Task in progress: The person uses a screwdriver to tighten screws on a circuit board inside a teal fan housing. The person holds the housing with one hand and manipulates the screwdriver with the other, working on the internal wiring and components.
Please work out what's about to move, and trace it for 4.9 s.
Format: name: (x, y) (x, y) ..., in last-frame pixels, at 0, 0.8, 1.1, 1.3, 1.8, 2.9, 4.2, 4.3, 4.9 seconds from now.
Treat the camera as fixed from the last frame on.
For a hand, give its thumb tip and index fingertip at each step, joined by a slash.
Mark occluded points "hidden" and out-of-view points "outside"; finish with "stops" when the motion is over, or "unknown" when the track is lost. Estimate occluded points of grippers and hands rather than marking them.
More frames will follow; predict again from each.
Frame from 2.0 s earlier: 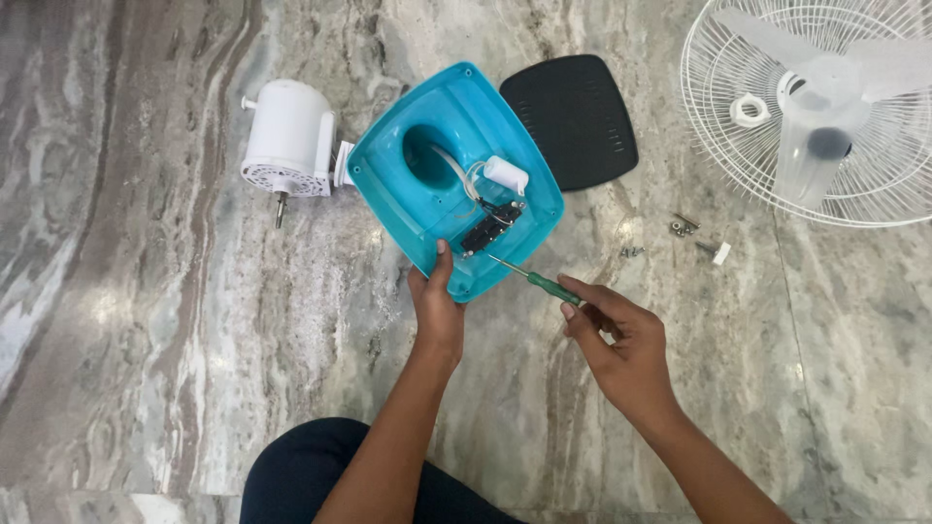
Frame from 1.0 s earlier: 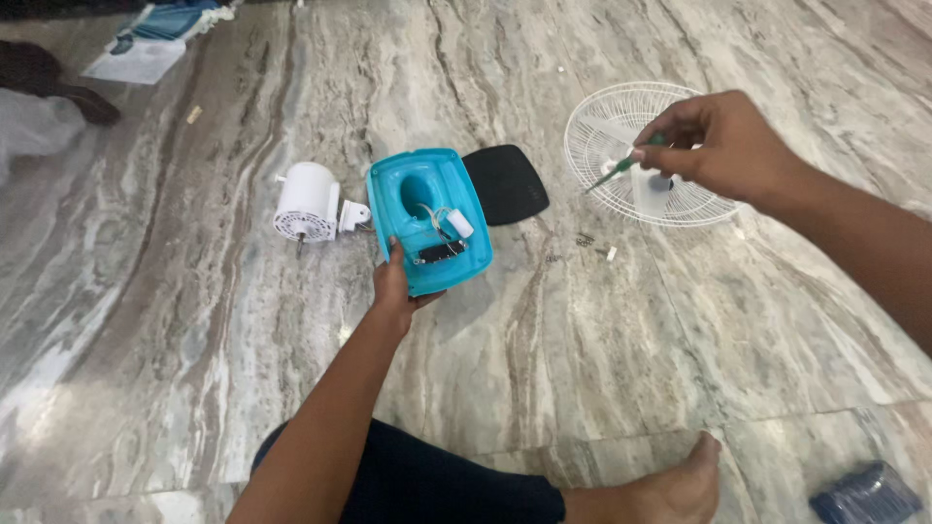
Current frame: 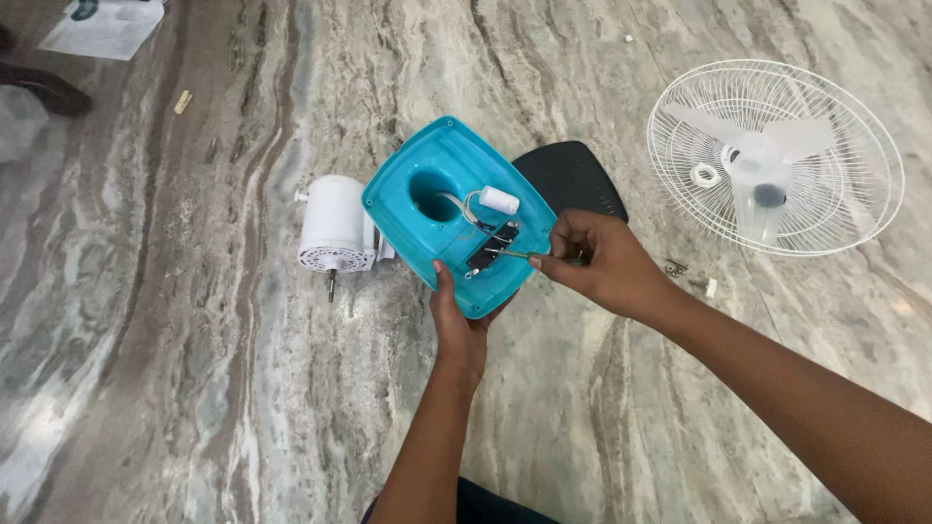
green-handled screwdriver: (539, 258) (517, 281) (517, 283) (516, 281) (514, 282) (503, 276) (499, 279) (499, 280) (488, 283)
right hand: (536, 266)/(564, 262) (516, 290)/(537, 288) (517, 289)/(538, 287) (515, 290)/(536, 288) (515, 291)/(536, 288) (494, 282)/(495, 280) (515, 298)/(501, 291) (513, 298)/(498, 287) (494, 297)/(508, 298)

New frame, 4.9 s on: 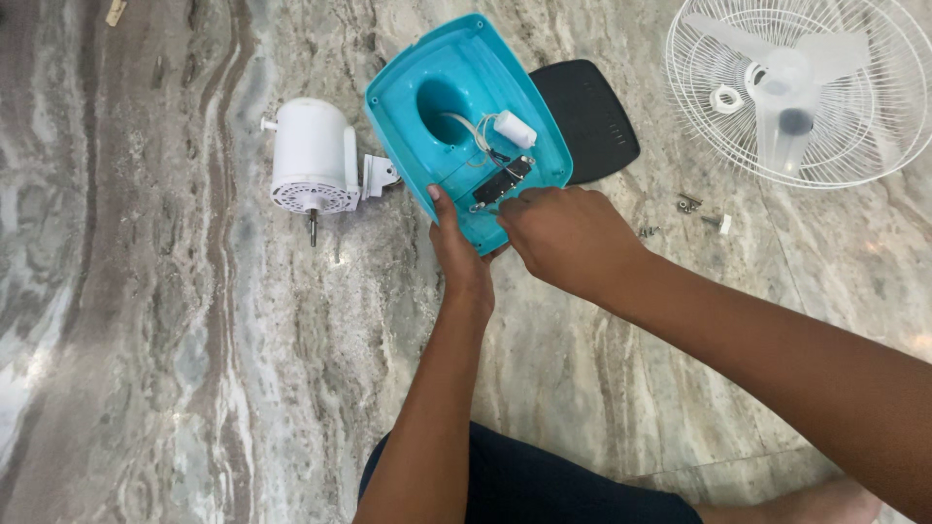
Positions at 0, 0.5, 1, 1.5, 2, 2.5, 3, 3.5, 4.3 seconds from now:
green-handled screwdriver: (499, 211) (496, 203) (495, 203) (493, 209) (512, 213) (517, 210) (517, 198) (502, 201) (479, 195)
right hand: (507, 227)/(521, 229) (529, 220)/(492, 209) (499, 219)/(515, 216) (497, 229)/(511, 225) (515, 227)/(495, 209) (508, 223)/(506, 211) (507, 212)/(507, 194) (500, 213)/(488, 199) (492, 215)/(488, 203)

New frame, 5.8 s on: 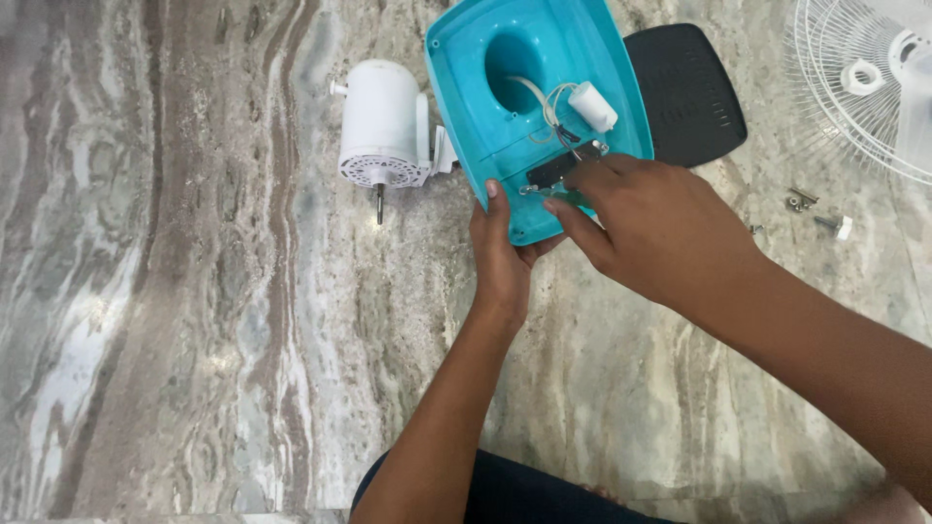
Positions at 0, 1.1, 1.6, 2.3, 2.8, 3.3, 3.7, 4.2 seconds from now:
right hand: (560, 211)/(578, 196) (579, 201)/(572, 186) (566, 206)/(573, 193) (562, 221)/(572, 198) (563, 211)/(574, 203) (565, 211)/(575, 203) (574, 216)/(562, 197) (578, 210)/(577, 195)

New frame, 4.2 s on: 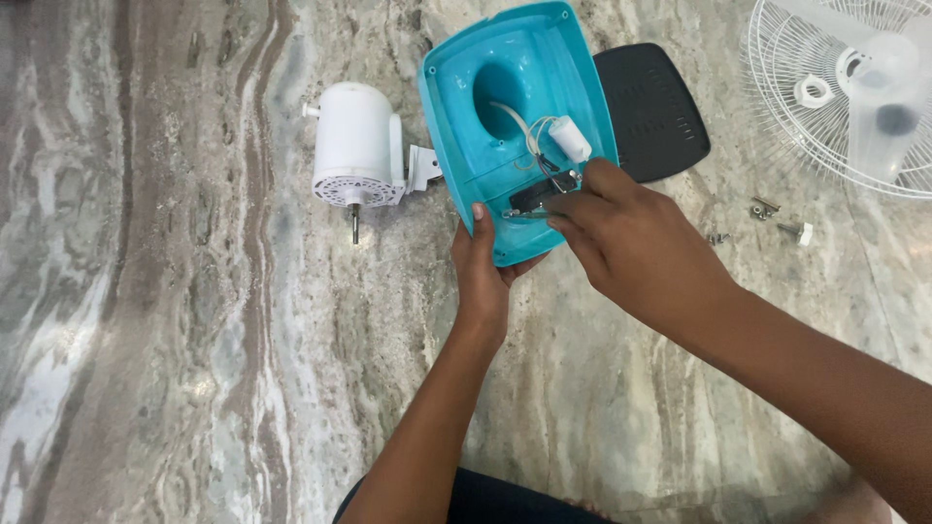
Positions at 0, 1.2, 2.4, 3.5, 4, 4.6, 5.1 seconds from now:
green-handled screwdriver: (545, 215) (537, 210) (532, 204) (576, 179) (577, 237) (572, 245) (675, 217)
small metal screw: (507, 214) (509, 210) (509, 207) (536, 236) (545, 227) (541, 246) hidden
right hand: (557, 230)/(557, 215) (561, 233)/(536, 204) (574, 235)/(539, 203) (566, 197)/(564, 178) (556, 254)/(546, 222) (546, 262)/(544, 246) (647, 206)/(638, 195)

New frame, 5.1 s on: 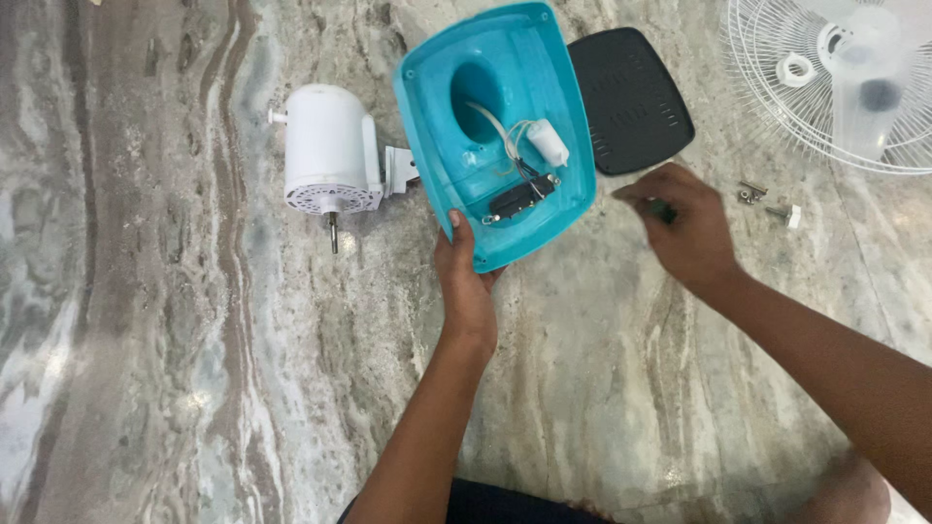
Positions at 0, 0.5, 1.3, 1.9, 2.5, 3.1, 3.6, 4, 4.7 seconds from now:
teal fan base housing: (495, 134) (490, 130) (486, 130) (485, 130) (462, 127) (441, 118) (446, 121) (452, 124) (455, 127)
green-handled screwdriver: (658, 211) (730, 229) (760, 224) (701, 233) (727, 166) (622, 161) (597, 181) (588, 182) (588, 184)
left hand: (451, 210)/(464, 192) (448, 214)/(466, 192) (443, 211)/(466, 191) (442, 214)/(468, 194) (436, 214)/(452, 194) (463, 205)/(423, 187) (473, 207)/(427, 191) (478, 207)/(432, 195) (480, 208)/(435, 191)
right hand: (630, 201)/(619, 190) (708, 229)/(702, 214) (743, 235)/(737, 211) (689, 234)/(684, 230) (734, 131)/(719, 145) (638, 183)/(625, 152) (623, 198)/(622, 170) (608, 197)/(609, 170) (615, 201)/(609, 176)

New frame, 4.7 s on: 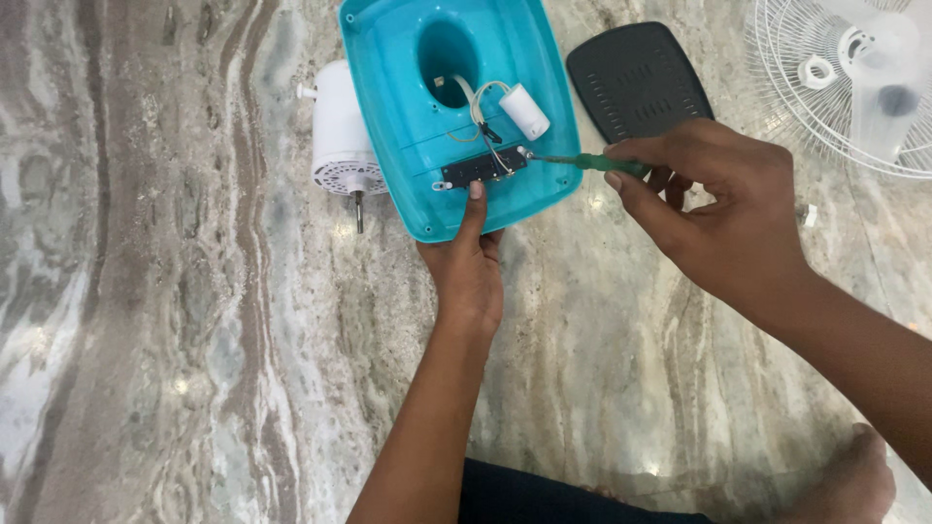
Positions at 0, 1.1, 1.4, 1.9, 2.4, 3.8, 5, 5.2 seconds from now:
green-handled screwdriver: (590, 162) (591, 168) (588, 172) (575, 173) (566, 163) (597, 149) (591, 151) (582, 158)
right hand: (617, 180)/(611, 153) (607, 187)/(605, 166) (602, 195)/(597, 175) (624, 189)/(590, 174) (596, 187)/(568, 158) (597, 166)/(603, 137) (605, 169)/(589, 152) (594, 170)/(587, 156)

